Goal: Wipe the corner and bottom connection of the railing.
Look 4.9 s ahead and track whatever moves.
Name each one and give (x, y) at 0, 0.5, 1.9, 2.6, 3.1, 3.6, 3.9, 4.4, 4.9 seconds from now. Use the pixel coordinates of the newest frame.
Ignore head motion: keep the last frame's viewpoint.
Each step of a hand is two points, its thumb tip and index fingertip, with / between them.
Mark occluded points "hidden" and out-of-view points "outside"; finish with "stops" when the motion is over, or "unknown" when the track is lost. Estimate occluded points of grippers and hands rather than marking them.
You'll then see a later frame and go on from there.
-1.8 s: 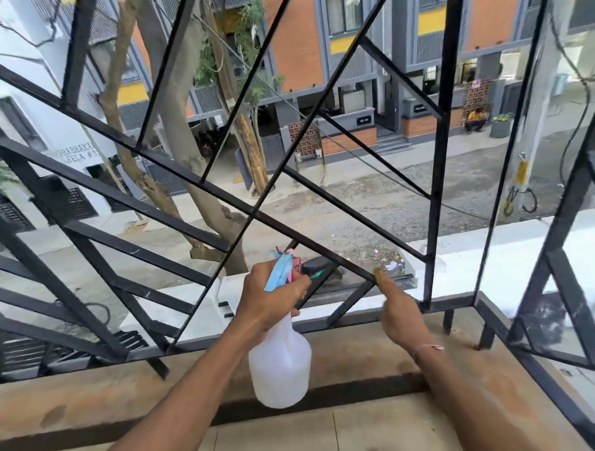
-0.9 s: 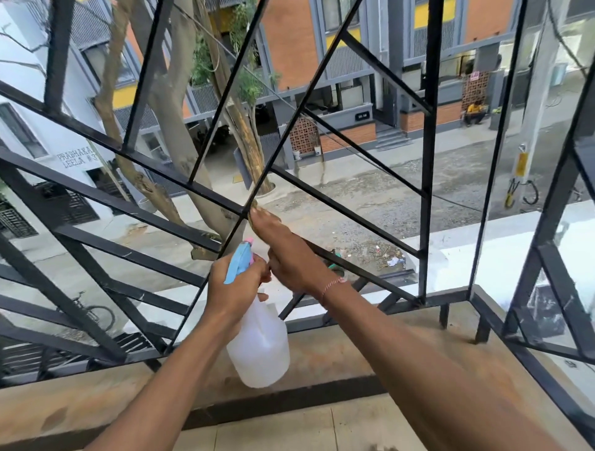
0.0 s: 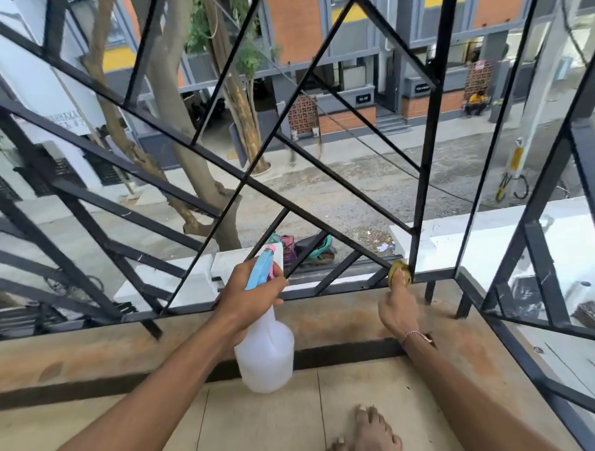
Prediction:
white spray bottle with blue nozzle: (263, 327) (295, 393) (310, 382) (308, 376) (303, 373) (288, 356) (281, 359) (272, 358) (251, 358)
olive yellow cloth: (400, 272) (353, 282) (351, 280) (346, 285) (366, 269) (344, 283) (336, 300) (314, 282) (295, 298)
left hand: (282, 278)/(281, 279) (319, 333)/(314, 341) (330, 330)/(324, 338) (327, 325)/(324, 333) (323, 323)/(319, 331) (312, 308)/(312, 312) (301, 313)/(299, 320) (292, 315)/(289, 318) (268, 311)/(269, 306)
right hand: (392, 301)/(397, 273) (363, 293)/(361, 281) (371, 295)/(352, 271) (338, 309)/(334, 280) (370, 292)/(368, 268) (345, 311)/(331, 282) (343, 294)/(330, 289) (321, 282)/(313, 275) (275, 317)/(275, 288)

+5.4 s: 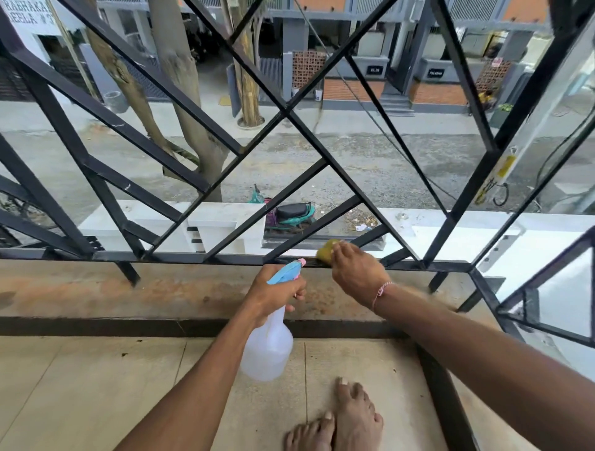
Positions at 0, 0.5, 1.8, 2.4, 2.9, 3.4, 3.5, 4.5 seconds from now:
white spray bottle with blue nozzle: (271, 325) (267, 329) (187, 345) (214, 326) (216, 321) (208, 321) (207, 321) (174, 328)
olive yellow cloth: (327, 252) (330, 260) (325, 272) (329, 219) (298, 248) (273, 250) (300, 233) (235, 258)
left hand: (301, 283)/(301, 285) (295, 286)/(294, 289) (237, 297)/(237, 302) (249, 278)/(252, 274) (247, 277)/(249, 279) (240, 271)/(242, 275) (240, 273)/(242, 276) (201, 273)/(202, 272)
right hand: (341, 265)/(336, 247) (310, 280)/(323, 254) (332, 259)/(319, 269) (346, 223)/(329, 211) (273, 264)/(271, 236) (267, 267)/(265, 241) (299, 253)/(294, 224) (217, 276)/(213, 248)

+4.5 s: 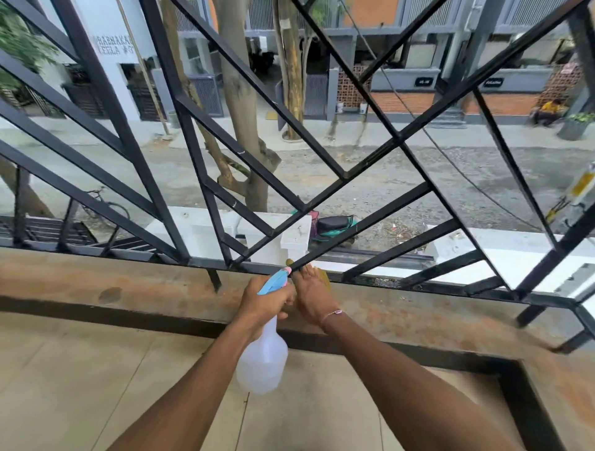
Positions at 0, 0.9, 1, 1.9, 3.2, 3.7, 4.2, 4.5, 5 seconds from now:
white spray bottle with blue nozzle: (266, 337) (248, 348) (244, 349) (231, 349) (273, 334) (266, 337) (240, 339) (239, 332) (247, 343)
olive yellow cloth: (313, 273) (318, 262) (311, 253) (276, 243) (395, 207) (380, 225) (282, 268) (267, 265) (306, 255)
left hand: (289, 287)/(289, 286) (274, 292)/(273, 294) (266, 296)/(261, 292) (247, 296)/(231, 291) (303, 288)/(301, 280) (296, 287)/(294, 282) (259, 283)/(251, 279) (257, 276)/(244, 274) (271, 288)/(261, 283)
right hand: (297, 289)/(293, 262) (324, 245)/(315, 251) (318, 237)/(309, 242) (283, 259)/(277, 252) (384, 216)/(393, 198) (345, 241)/(358, 216) (260, 289)/(256, 263) (249, 289)/(239, 268) (300, 272)/(301, 265)

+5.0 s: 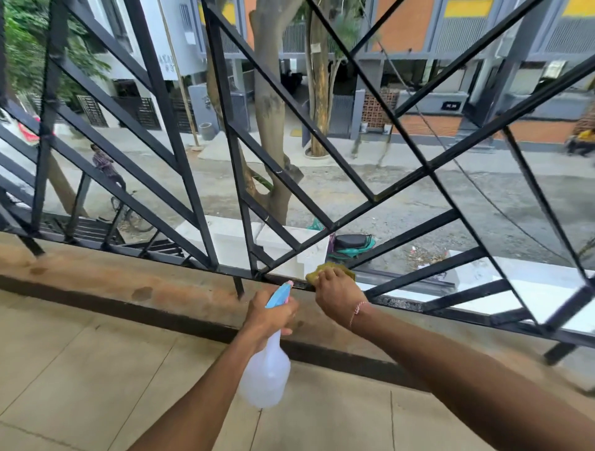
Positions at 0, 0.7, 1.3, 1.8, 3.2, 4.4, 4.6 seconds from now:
white spray bottle with blue nozzle: (270, 352) (269, 358) (240, 373) (227, 337) (211, 320) (211, 279) (199, 275)
olive yellow cloth: (330, 272) (465, 224) (445, 229) (326, 275) (263, 254) (266, 199) (246, 178)
left hand: (295, 300)/(286, 295) (299, 313)/(299, 310) (273, 321)/(269, 313) (253, 291)/(246, 293) (239, 280)/(235, 280) (244, 230)/(239, 234) (229, 225)/(227, 227)
right hand: (323, 287)/(325, 280) (428, 237)/(434, 219) (410, 243)/(417, 228) (312, 279)/(310, 276) (252, 269)/(251, 263) (247, 224)/(265, 192) (243, 213)/(245, 178)

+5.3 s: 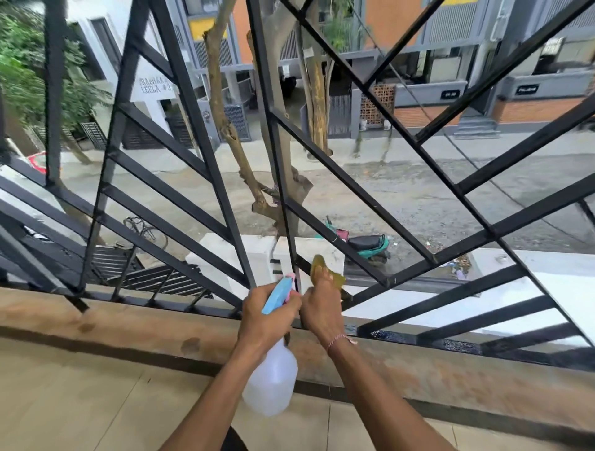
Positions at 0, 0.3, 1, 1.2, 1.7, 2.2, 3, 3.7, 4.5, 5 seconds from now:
white spray bottle with blue nozzle: (273, 352) (263, 354) (254, 357) (253, 353) (244, 368) (243, 371) (242, 377) (231, 393) (246, 417) (243, 414)
olive yellow cloth: (325, 274) (287, 245) (288, 249) (291, 238) (317, 303) (302, 262) (305, 323) (301, 321) (287, 343) (284, 320)
left hand: (296, 293)/(297, 300) (284, 295)/(284, 300) (274, 297)/(274, 300) (273, 295)/(273, 299) (266, 312)/(266, 315) (266, 312)/(265, 311) (265, 322)/(265, 325) (257, 334)/(252, 334) (270, 362)/(261, 356) (265, 355)/(260, 356)
right hand: (310, 292)/(317, 270) (289, 246)/(276, 225) (293, 248)/(288, 222) (301, 284)/(290, 241) (302, 338)/(319, 301) (293, 299)/(294, 273) (293, 358)/(305, 319) (292, 341)/(296, 326) (290, 337)/(285, 328) (267, 329)/(272, 304)

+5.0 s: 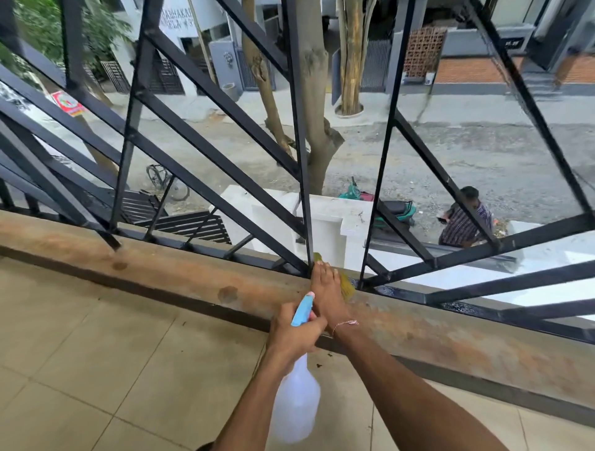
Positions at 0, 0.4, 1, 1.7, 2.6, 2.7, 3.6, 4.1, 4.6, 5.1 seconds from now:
white spray bottle with blue nozzle: (297, 377) (300, 371) (316, 366) (297, 372) (304, 365) (305, 364) (308, 359) (328, 352) (388, 321) (418, 305)
olive yellow cloth: (337, 279) (345, 280) (345, 331) (332, 294) (333, 293) (333, 293) (347, 302) (395, 305) (531, 222) (469, 201)
left hand: (323, 316)/(315, 316) (323, 315)/(318, 314) (337, 313)/(337, 306) (328, 323)/(314, 304) unknown
right hand: (317, 287)/(323, 260) (323, 290)/(333, 266) (350, 330)/(338, 320) (320, 306)/(327, 295) unknown

